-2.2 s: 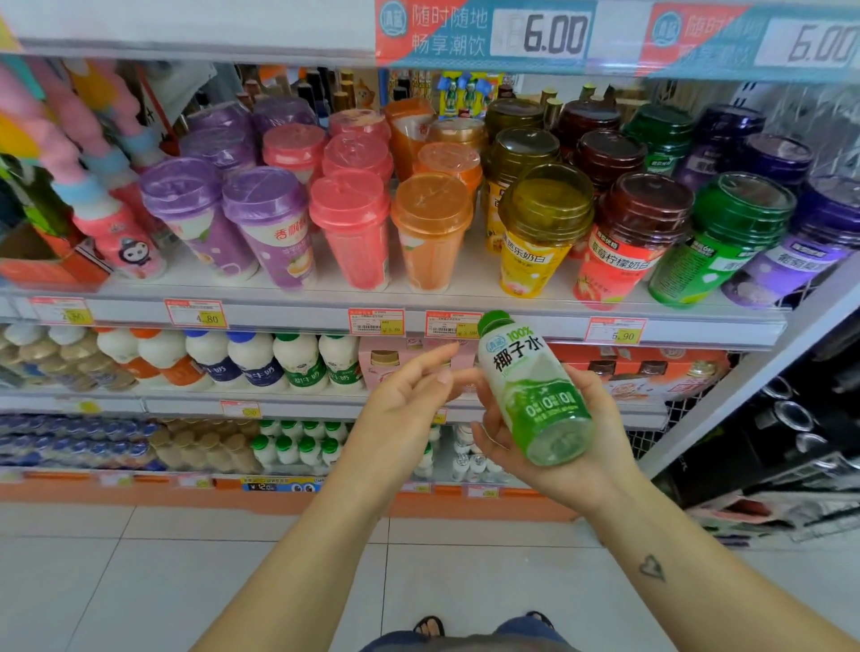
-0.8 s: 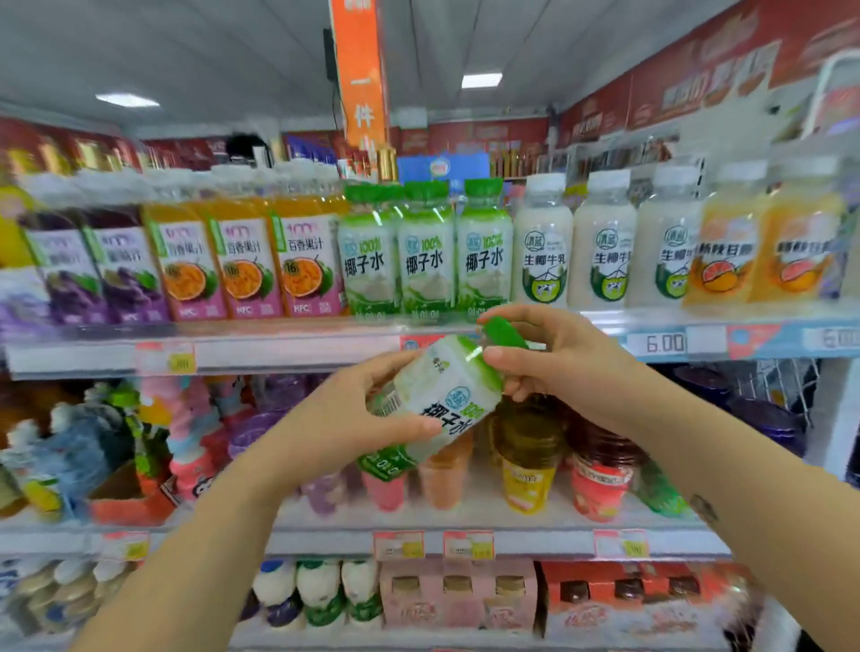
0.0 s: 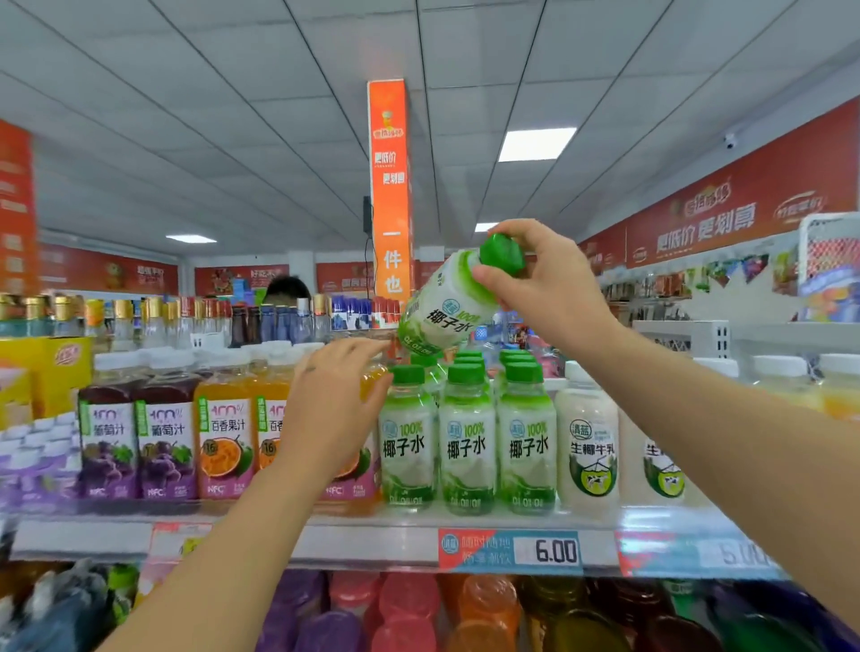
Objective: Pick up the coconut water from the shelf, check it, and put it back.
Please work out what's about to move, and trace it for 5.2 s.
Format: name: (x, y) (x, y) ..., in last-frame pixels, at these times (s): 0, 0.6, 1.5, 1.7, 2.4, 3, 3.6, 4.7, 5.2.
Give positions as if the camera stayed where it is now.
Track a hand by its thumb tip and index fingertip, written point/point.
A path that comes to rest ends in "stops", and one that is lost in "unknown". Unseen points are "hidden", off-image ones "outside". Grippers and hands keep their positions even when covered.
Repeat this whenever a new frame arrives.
green-capped coconut water bottle: (454, 298) (421, 356) (422, 374) (422, 374) (422, 374) hidden hidden hidden hidden
green-capped coconut water bottle: hidden hidden (424, 355) (424, 353) (443, 299) (500, 459) outside outside outside
left hand: (392, 369)/(387, 335) (406, 381)/(412, 361) (399, 383)/(408, 360) (397, 382)/(408, 360) (409, 361)/(415, 352) (492, 510)/(462, 420) outside outside outside
right hand: (469, 267)/(482, 232) (398, 328)/(418, 322) (410, 346)/(400, 342) (414, 355)/(405, 351) (467, 271)/(463, 250) (568, 410)/(554, 387) outside outside outside

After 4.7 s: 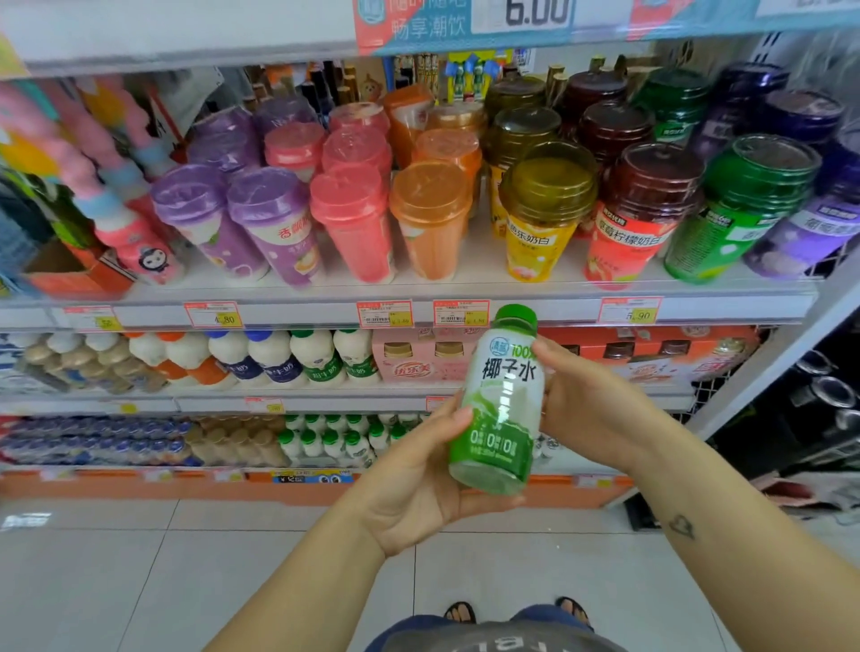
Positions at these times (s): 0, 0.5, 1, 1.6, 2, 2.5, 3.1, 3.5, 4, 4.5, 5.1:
green-capped coconut water bottle: (500, 399) (494, 397) (493, 413) (480, 403) (519, 389) (502, 384) (523, 384) (466, 266) hidden hidden outside
left hand: (495, 425)/(507, 395) (507, 410)/(473, 347) (478, 399)/(510, 393) (475, 392)/(469, 351) (479, 398)/(501, 400) (497, 419)/(473, 383) (488, 424)/(505, 422) (418, 304)/(418, 233) outside unknown
right hand: (515, 347)/(492, 338) (514, 337)/(492, 346) (494, 332)/(500, 326) (483, 356)/(470, 349) (523, 348)/(491, 345) (504, 346)/(489, 335) (538, 341)/(502, 328) (542, 240)/(537, 181) unknown

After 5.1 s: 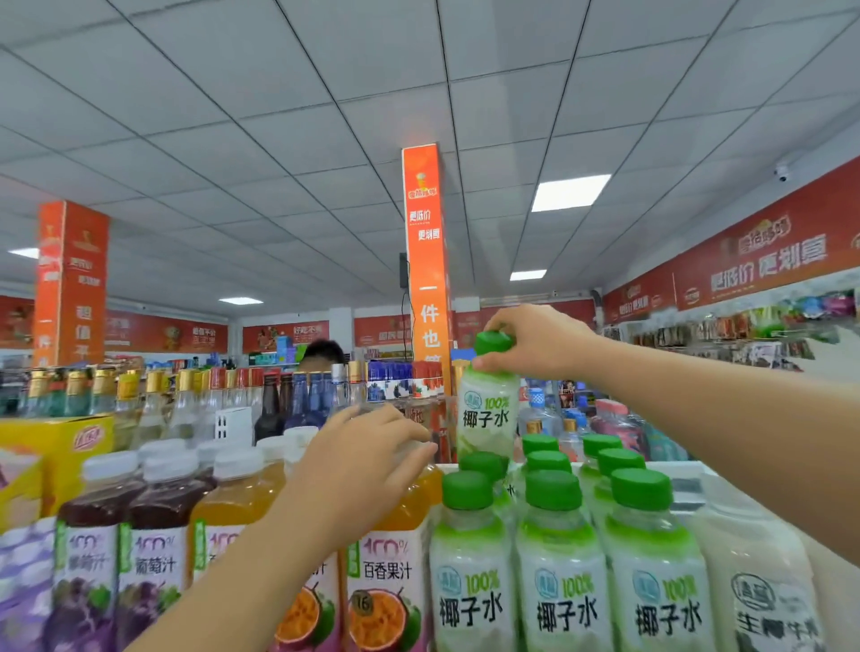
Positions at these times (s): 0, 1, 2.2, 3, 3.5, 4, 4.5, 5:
green-capped coconut water bottle: (488, 403) (478, 448) hidden hidden hidden hidden hidden hidden
green-capped coconut water bottle: hidden (478, 432) (573, 353) outside hidden hidden hidden hidden
left hand: (445, 435)/(444, 427) (427, 434)/(442, 432) (523, 433)/(498, 335) unknown
right hand: (466, 360)/(483, 328) (448, 407)/(467, 417) (623, 331)/(635, 296) outside outside unknown

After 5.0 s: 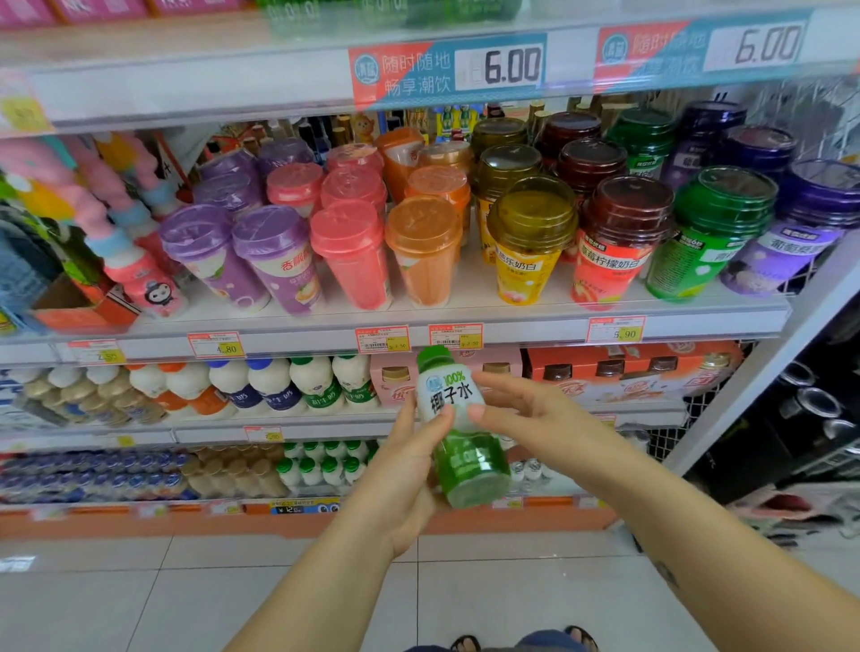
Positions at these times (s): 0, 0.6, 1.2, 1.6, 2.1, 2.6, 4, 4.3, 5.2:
green-capped coconut water bottle: (460, 426) (512, 417) (508, 416) (532, 448) (501, 422) (437, 283) outside outside outside
left hand: (459, 404)/(447, 376) (452, 423)/(455, 413) (491, 446)/(469, 416) (485, 466)/(495, 449) (494, 446)/(486, 411) (404, 306)/(414, 242) outside outside outside
right hand: (464, 404)/(459, 372) (514, 396)/(476, 395) (508, 370)/(502, 361) (541, 388)/(509, 402) (498, 370)/(490, 365) (515, 205)/(496, 189) outside outside outside

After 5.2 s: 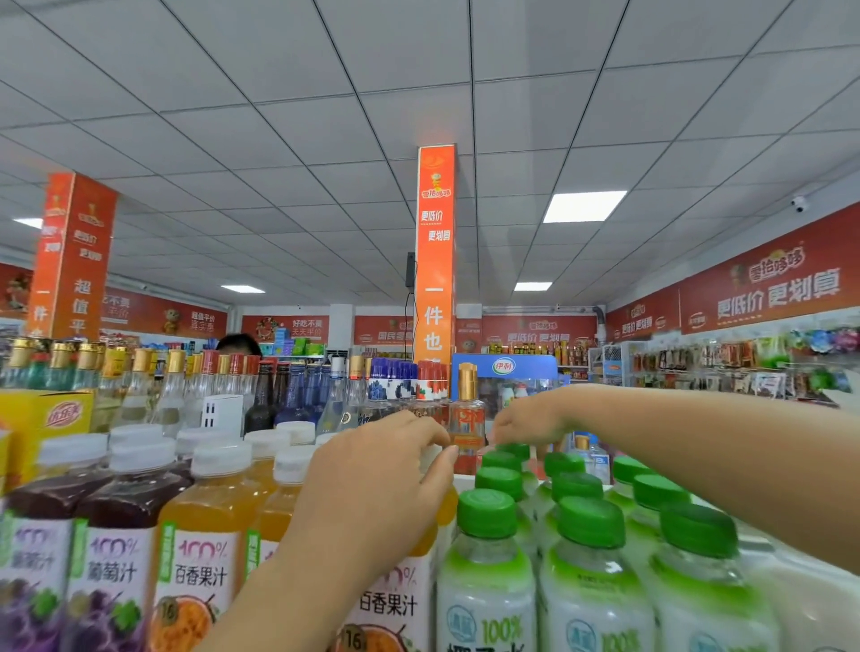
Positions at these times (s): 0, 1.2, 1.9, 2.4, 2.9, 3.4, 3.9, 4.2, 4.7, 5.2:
green-capped coconut water bottle: (595, 591) outside hidden hidden hidden hidden hidden hidden hidden hidden
left hand: (461, 427)/(463, 423) outside unknown
right hand: (486, 432)/(500, 440) outside/(697, 536) unknown

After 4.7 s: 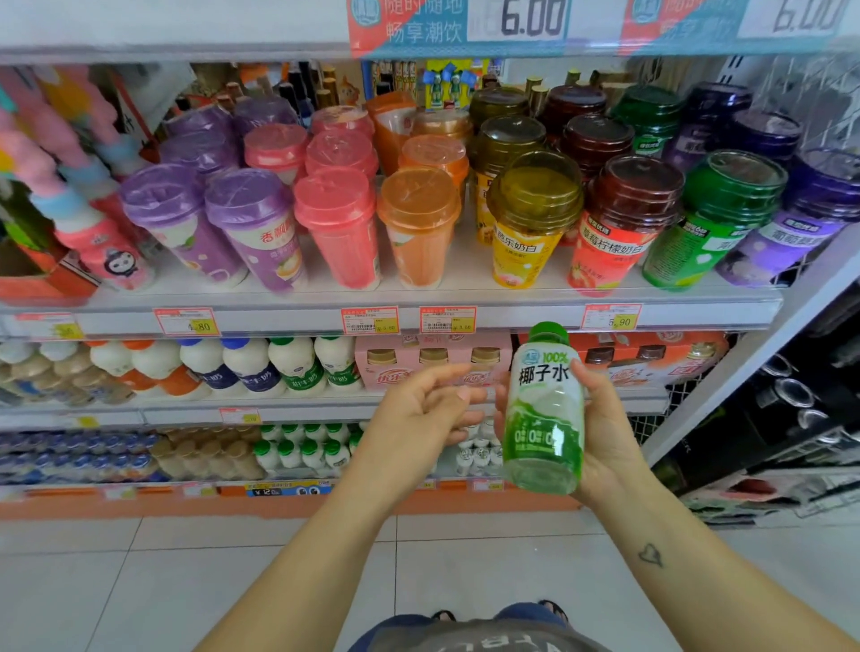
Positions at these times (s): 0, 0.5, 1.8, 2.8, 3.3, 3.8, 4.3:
green-capped coconut water bottle: (544, 409) (533, 347) hidden outside outside outside hidden
left hand: (464, 389)/(478, 362) (526, 391)/(526, 369) outside outside outside outside unknown
right hand: (562, 368)/(504, 356) (556, 326)/(499, 301) unknown

